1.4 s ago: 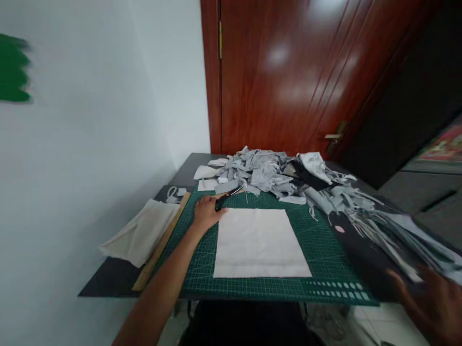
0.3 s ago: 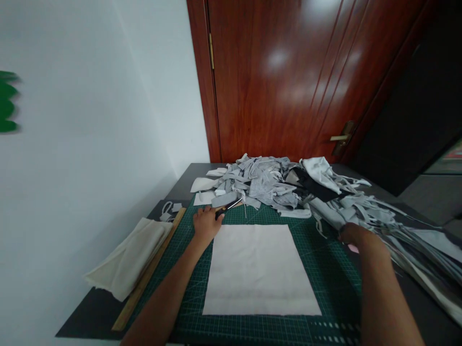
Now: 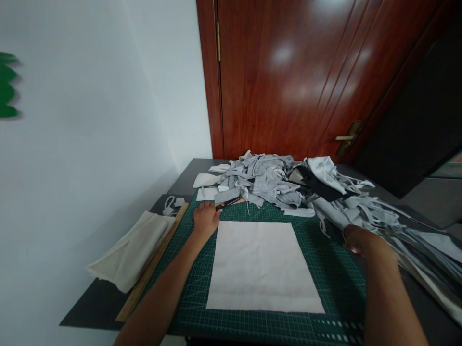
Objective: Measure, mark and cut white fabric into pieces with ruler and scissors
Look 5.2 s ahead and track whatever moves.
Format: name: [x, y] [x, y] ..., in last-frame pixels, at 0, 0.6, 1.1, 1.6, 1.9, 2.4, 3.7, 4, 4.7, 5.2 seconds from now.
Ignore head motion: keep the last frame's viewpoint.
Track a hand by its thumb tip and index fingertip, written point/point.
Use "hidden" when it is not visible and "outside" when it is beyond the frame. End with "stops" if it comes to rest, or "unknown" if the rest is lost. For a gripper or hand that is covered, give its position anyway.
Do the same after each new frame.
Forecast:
black-handled scissors: [225, 204] [202, 200] [197, 209] stops
short wooden ruler: [238, 202] [238, 202] [230, 204] [241, 213] [241, 209] [254, 212] [261, 231] [257, 231] [258, 230] [261, 234]
pink tailor's chalk: [339, 242] [305, 230] [276, 219] [283, 212] [283, 212] hidden hidden hidden hidden hidden
left hand: [219, 209]/[214, 209] [199, 207]/[194, 206] [220, 209]/[219, 207] [224, 216]/[222, 216] [219, 208]/[219, 205] [204, 204]/[203, 205] [234, 217]/[230, 222] [220, 214]/[218, 215] [221, 230]/[223, 226] [226, 233]/[227, 223]

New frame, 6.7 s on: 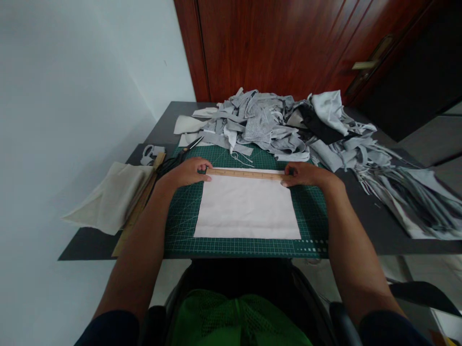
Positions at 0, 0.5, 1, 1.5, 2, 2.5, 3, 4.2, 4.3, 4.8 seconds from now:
short wooden ruler: [245, 174] [247, 176] [243, 175] [244, 175] [244, 175] [241, 174] [240, 174] [244, 176] [244, 176] [251, 165]
left hand: [211, 180]/[212, 170] [210, 182]/[212, 173] [207, 180]/[209, 170] [207, 179]/[209, 170] [206, 178]/[208, 169] [206, 178]/[207, 169] [205, 178]/[206, 170] [199, 175]/[204, 169] stops
right hand: [283, 185]/[287, 177] [281, 186]/[287, 179] [277, 183]/[283, 178] [277, 183]/[283, 177] [276, 182]/[282, 177] [274, 179]/[284, 175] [274, 179]/[284, 175] [280, 178]/[292, 178] [280, 177]/[292, 177] [286, 159]/[293, 163]

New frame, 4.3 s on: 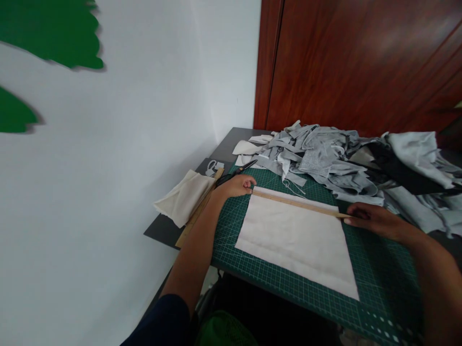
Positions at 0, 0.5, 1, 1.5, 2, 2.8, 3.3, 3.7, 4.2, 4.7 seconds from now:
short wooden ruler: [296, 204] [307, 195] [330, 255] [263, 226] [252, 219] stops
pink tailor's chalk: hidden [379, 201] [345, 203] [314, 205] hidden hidden hidden hidden hidden hidden
left hand: [250, 193]/[255, 188] [250, 190]/[255, 187] [291, 188]/[289, 199] [284, 201]/[276, 188] [260, 194]/[257, 179] [259, 216]/[260, 182] [256, 218]/[259, 184] [259, 218]/[259, 183] [265, 219]/[263, 180] [265, 217]/[257, 177]
right hand: [341, 217]/[358, 221] [357, 199]/[363, 205] [326, 190]/[333, 207] [303, 201]/[305, 208] [286, 226]/[291, 217] [286, 226]/[291, 215] [286, 227]/[291, 215] [286, 227]/[290, 215] [309, 211]/[323, 210] [312, 216]/[332, 212]

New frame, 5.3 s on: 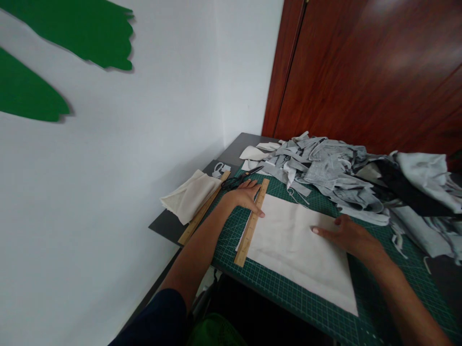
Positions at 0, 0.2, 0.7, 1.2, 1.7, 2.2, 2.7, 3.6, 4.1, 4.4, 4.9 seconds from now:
left hand: [263, 220]/[261, 186] [273, 217]/[262, 184] [274, 215]/[258, 181] [271, 214]/[258, 180] unknown
right hand: [314, 226]/[333, 224] [312, 225]/[333, 223] [307, 224]/[330, 223] [307, 224]/[329, 221] [287, 234]/[286, 219] [281, 238]/[280, 220] [279, 238]/[279, 219] [280, 238]/[280, 219] [265, 250]/[262, 233] [269, 247]/[264, 231] [281, 242]/[277, 229]

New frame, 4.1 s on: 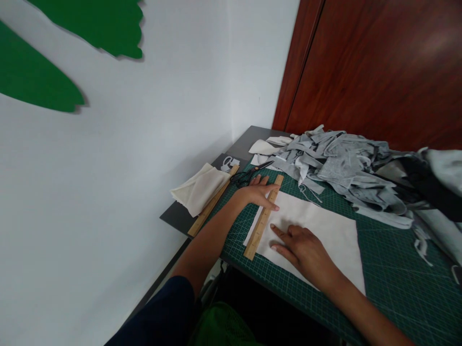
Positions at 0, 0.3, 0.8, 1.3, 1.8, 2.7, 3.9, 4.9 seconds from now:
left hand: [280, 215]/[278, 186] [282, 217]/[274, 181] [291, 223]/[292, 185] [287, 233]/[294, 198] [286, 232]/[294, 198] [278, 217]/[283, 186] [285, 210]/[285, 180] [283, 200]/[281, 180]
right hand: [273, 246]/[270, 228] [278, 243]/[273, 226] [291, 238]/[286, 225] [289, 258]/[287, 234] [288, 257]/[286, 233] [286, 260]/[288, 230] [308, 245]/[315, 239] [352, 217]/[357, 224]

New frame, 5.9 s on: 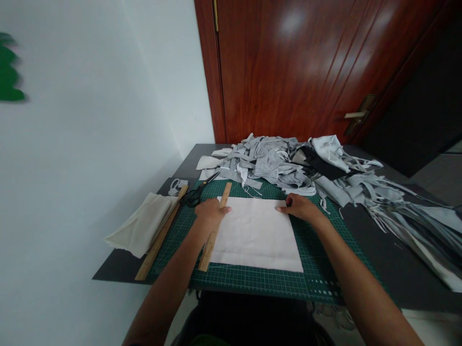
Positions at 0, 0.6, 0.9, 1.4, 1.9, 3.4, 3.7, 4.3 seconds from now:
short wooden ruler: [216, 225] [216, 224] [220, 220] [273, 233] [273, 235] [280, 232] [284, 232] [285, 232]
left hand: [229, 208]/[217, 209] [223, 204]/[217, 205] [230, 201]/[222, 199] [279, 213]/[274, 215] [282, 226]/[273, 204] [283, 238]/[278, 206] [287, 242]/[278, 206] [288, 243]/[277, 206]
right hand: [278, 208]/[286, 206] [277, 208]/[285, 204] [277, 208]/[285, 204] [277, 208]/[285, 204] [279, 204]/[286, 205] [277, 206]/[276, 194] stops

